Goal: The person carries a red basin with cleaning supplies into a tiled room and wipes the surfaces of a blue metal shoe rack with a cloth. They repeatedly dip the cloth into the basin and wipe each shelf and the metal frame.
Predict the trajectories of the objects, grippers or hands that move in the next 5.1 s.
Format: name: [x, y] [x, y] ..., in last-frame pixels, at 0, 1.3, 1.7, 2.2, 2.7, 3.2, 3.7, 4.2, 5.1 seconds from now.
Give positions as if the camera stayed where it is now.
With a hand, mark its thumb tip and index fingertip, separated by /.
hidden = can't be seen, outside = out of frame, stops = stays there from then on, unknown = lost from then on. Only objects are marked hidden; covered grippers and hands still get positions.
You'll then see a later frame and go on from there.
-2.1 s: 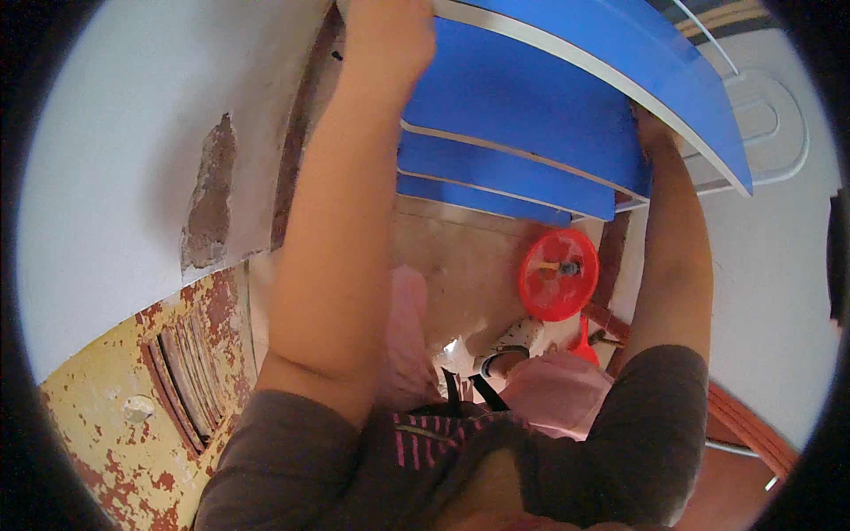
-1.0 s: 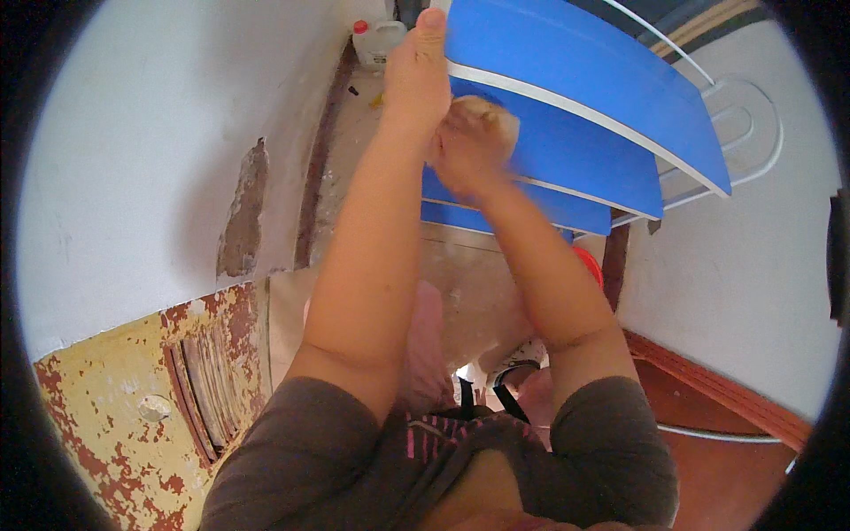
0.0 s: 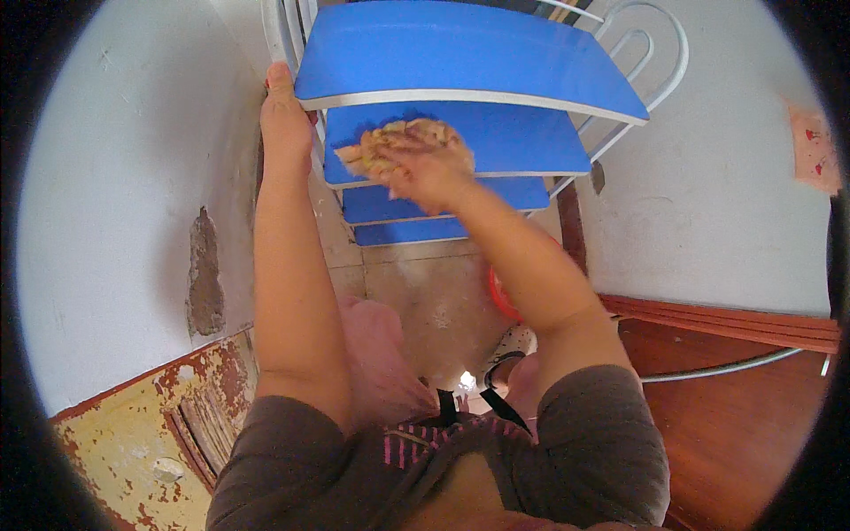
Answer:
crumpled tan cleaning cloth: [402, 149] [474, 182] [476, 165] [479, 155] [387, 161] [399, 155] [534, 150] [403, 188] [410, 168]
left hand: [279, 63]/[316, 85] [298, 13]/[326, 39] [334, 15]/[330, 25] [336, 32]/[334, 31] [338, 64]/[341, 65] [336, 81]/[338, 89] [334, 83]/[329, 88] [332, 82]/[335, 90] [342, 89]/[340, 95]
right hand: [394, 175]/[391, 149] [471, 198]/[470, 189] [450, 168]/[450, 144] [461, 168]/[442, 136] [373, 166]/[370, 150] [369, 144]/[379, 126] [498, 129]/[515, 121] [410, 192]/[399, 184] [452, 135]/[432, 120]

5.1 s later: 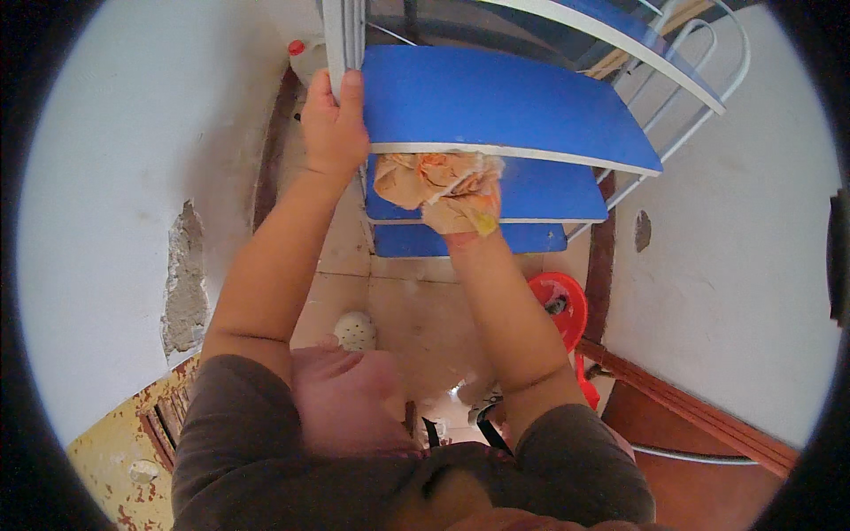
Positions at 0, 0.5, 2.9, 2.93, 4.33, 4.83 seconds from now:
crumpled tan cleaning cloth: [438, 183] hidden [627, 218] [619, 222] [580, 165] [440, 156]
left hand: [358, 69]/[356, 76] [343, 94]/[345, 100] [344, 79]/[348, 90] [345, 76]/[348, 88] [354, 86]/[345, 70] [359, 86]/[344, 56]
right hand: [499, 149]/[477, 125] [477, 109]/[452, 87] [610, 186]/[615, 181] [612, 185]/[610, 180] [538, 124]/[554, 111] [408, 120]/[424, 101]

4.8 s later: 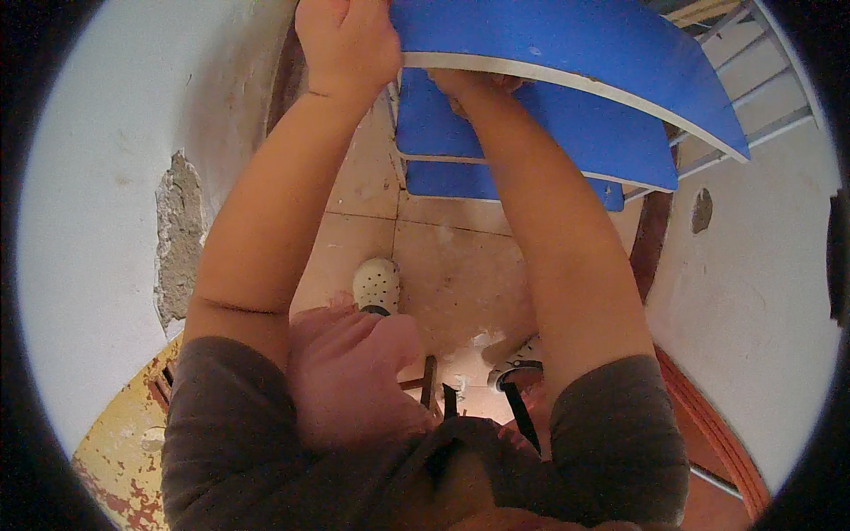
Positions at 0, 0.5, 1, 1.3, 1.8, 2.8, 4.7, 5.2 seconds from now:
crumpled tan cleaning cloth: [485, 86] [528, 116] [650, 205] [617, 199] [453, 202] [604, 195] [497, 155] [438, 176]
right hand: [446, 40]/[467, 19] [487, 101]/[499, 78] [643, 216]/[645, 206] [595, 182]/[612, 171] [467, 213]/[472, 199] [597, 193]/[601, 178] [499, 99]/[509, 88] [415, 139]/[426, 120]

